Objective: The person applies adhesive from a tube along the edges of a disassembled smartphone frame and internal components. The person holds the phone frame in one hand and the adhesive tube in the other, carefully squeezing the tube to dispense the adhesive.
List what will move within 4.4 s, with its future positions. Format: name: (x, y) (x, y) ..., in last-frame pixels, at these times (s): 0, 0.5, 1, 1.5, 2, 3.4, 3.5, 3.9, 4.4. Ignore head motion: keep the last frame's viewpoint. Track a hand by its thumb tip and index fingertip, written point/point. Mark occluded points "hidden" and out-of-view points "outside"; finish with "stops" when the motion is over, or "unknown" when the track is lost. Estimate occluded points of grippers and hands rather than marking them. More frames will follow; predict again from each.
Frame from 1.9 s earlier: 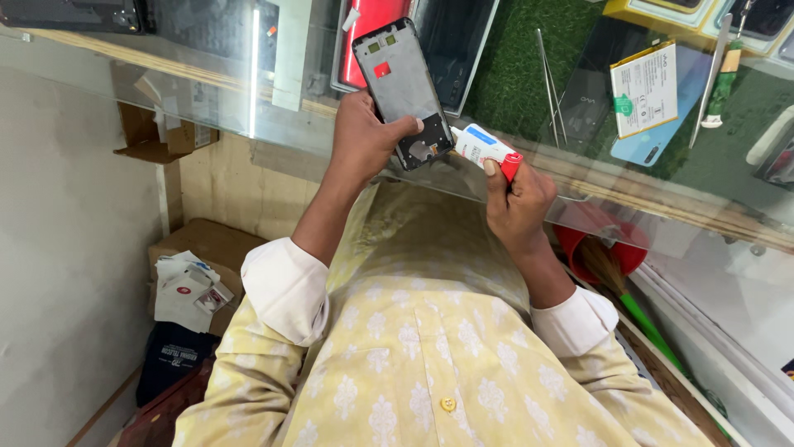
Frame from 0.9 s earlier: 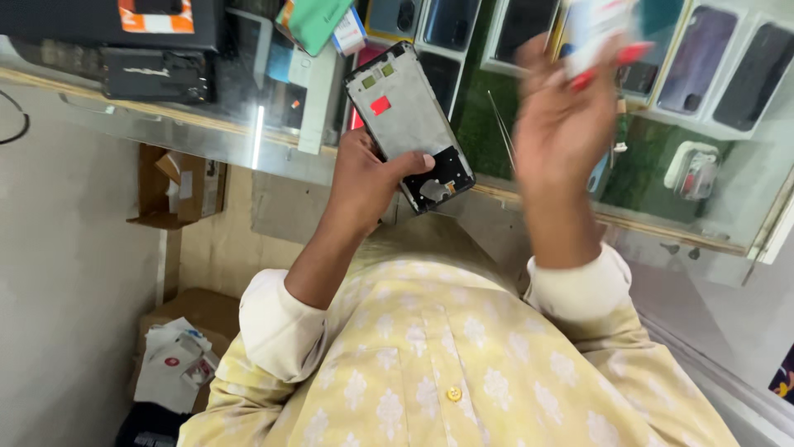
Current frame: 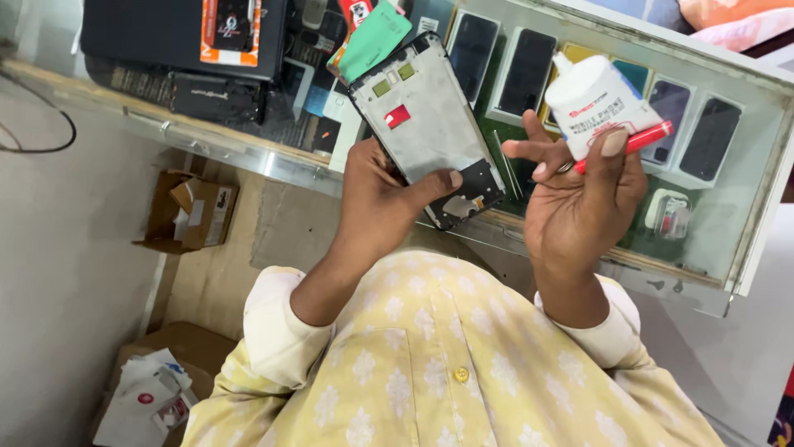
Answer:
disassembled smartphone frame: (424, 130) (415, 145) (394, 140) (374, 147) (383, 149) (378, 152) (378, 152) (376, 152) (370, 155)
white and red adhesive tube: (602, 109) (580, 141) (609, 161) (498, 176) (471, 187) (443, 197) (443, 196) (440, 197) (432, 201)
left hand: (456, 178)/(454, 154) (442, 190)/(442, 167) (416, 177)/(415, 151) (394, 164)/(388, 155) (403, 158)/(397, 158) (395, 167)/(391, 162) (393, 167)/(389, 161) (392, 167)/(387, 164) (388, 168)/(381, 164)
right hand: (626, 136)/(580, 116) (603, 173)/(572, 143) (626, 188)/(601, 161) (515, 185)/(491, 178) (473, 198)/(467, 199) (444, 206)/(449, 191) (443, 205)/(449, 190) (442, 205)/(448, 191) (435, 209)/(440, 195)

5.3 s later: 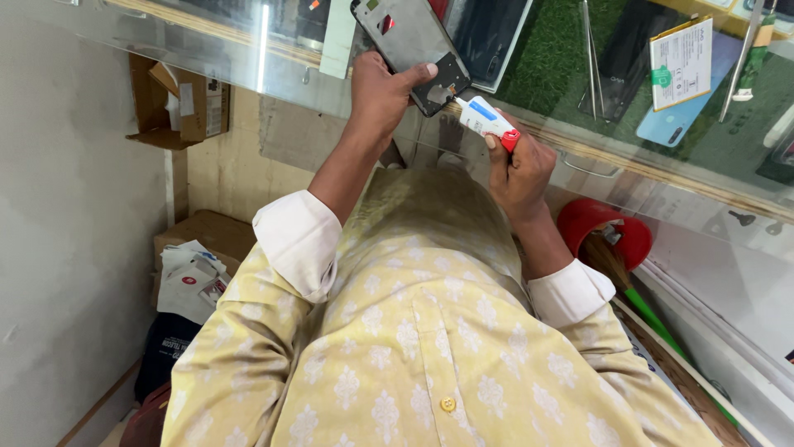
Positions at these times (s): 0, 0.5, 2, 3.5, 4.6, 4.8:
disassembled smartphone frame: (411, 46) (412, 51) (409, 57) outside outside outside
white and red adhesive tube: (488, 122) (485, 125) (476, 133) (646, 168) (648, 181) (646, 183)
left hand: (433, 69)/(424, 60) (436, 72)/(428, 62) (430, 83)/(423, 71) outside (414, 38)/(386, 19) (414, 37)/(386, 20)
right hand: (489, 132)/(497, 113) (486, 135)/(494, 117) (481, 146)/(488, 129) (635, 214)/(682, 116) (633, 228)/(685, 121) (635, 229)/(691, 122)

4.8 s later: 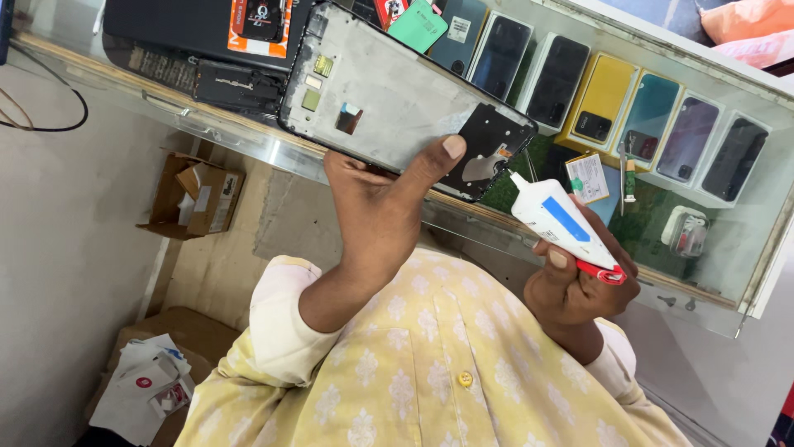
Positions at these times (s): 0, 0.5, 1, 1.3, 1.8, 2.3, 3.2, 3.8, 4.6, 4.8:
disassembled smartphone frame: (407, 103) (408, 94) (410, 89) (410, 82) (413, 91) (414, 94) (437, 95) (432, 107) (433, 119) (435, 119)
white and red adhesive tube: (563, 226) (572, 216) (577, 209) (575, 204) (574, 210) (577, 211) (615, 212) (606, 216) (614, 230) (606, 231)
left hand: (453, 144)/(438, 138) (452, 138)/(433, 126) (456, 131)/(436, 122) (455, 126)/(437, 110) (457, 132)/(439, 117) (458, 137)/(436, 117) (470, 136)/(461, 113) (468, 150)/(461, 137) (470, 163)/(462, 148) (471, 166)/(462, 151)
right hand: (560, 246)/(579, 198) (564, 239)/(583, 187) (571, 231)/(589, 183) (569, 228)/(587, 178) (569, 234)/(585, 182) (573, 235)/(587, 186) (615, 245)/(625, 192) (608, 246)/(618, 193) (612, 263)/(613, 210) (605, 262)/(614, 211)

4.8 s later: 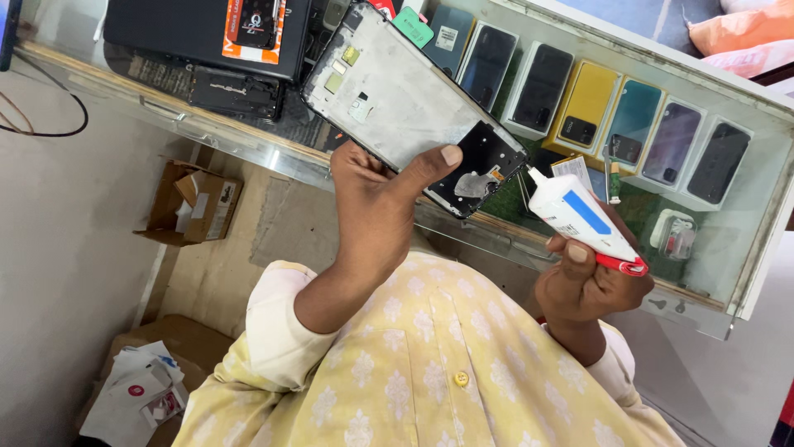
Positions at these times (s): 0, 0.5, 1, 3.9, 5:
disassembled smartphone frame: (414, 110) (411, 115) (415, 130) (459, 152) (435, 166)
white and red adhesive tube: (583, 220) (578, 221) (752, 243) hidden (760, 250)
left hand: (449, 155)/(441, 141) (447, 160)/(439, 144) (435, 162)/(429, 138) (452, 194)/(453, 169) (421, 165)/(432, 130)
right hand: (582, 248)/(591, 201) (578, 250)/(586, 206) (758, 289)/(715, 260) (792, 289)/(745, 267) (782, 276)/(739, 265)

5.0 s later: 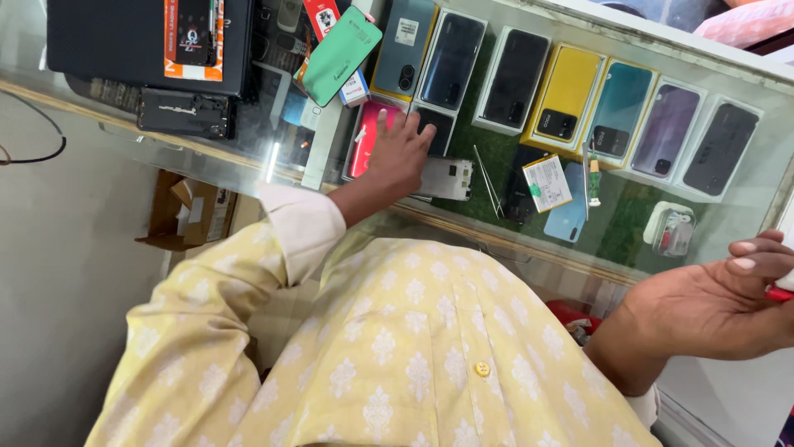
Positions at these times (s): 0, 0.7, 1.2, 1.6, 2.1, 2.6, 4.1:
white and red adhesive tube: (784, 267) (613, 171) (589, 218) (577, 225) (572, 255) (592, 260) (530, 198)
small white pin cap: (360, 134) (366, 128) (447, 188) (440, 218) (441, 251) (437, 222) (353, 141)
left hand: (420, 165)/(429, 127) (369, 132)/(365, 127) (448, 188)/(448, 171) (440, 226)/(442, 205) (436, 262)/(435, 246) (423, 234)/(421, 219) (379, 185)/(360, 167)
right hand: outside/(759, 282) (645, 194)/(594, 179) (606, 243)/(603, 195) (598, 254)/(589, 210) (590, 286)/(589, 245) (620, 285)/(592, 241) (543, 201)/(520, 185)

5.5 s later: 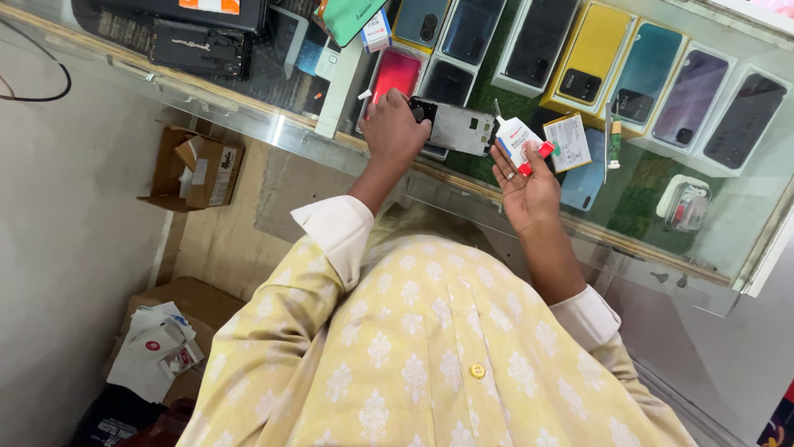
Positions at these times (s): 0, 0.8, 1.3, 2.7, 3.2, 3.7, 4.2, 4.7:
disassembled smartphone frame: (453, 128) (456, 140) (458, 148) (433, 172) (395, 204) (361, 203) (279, 317) (407, 310)
white and red adhesive tube: (521, 144) (521, 155) (534, 172) (534, 169) (533, 172) (528, 169) (635, 170) (709, 207)
left hand: (427, 123)/(403, 101) (431, 133)/(413, 101) (433, 142)/(421, 112) (415, 164)/(365, 184) (377, 192)/(370, 196) (349, 185)/(345, 187) (367, 210)/(361, 197) (422, 357)/(444, 362)
right hand: (533, 144)/(516, 136) (533, 158)/(519, 151) (546, 174)/(529, 162) (545, 172)/(531, 151) (545, 175)/(531, 153) (542, 173)/(520, 150) (651, 193)/(617, 172) (732, 247)/(694, 214)

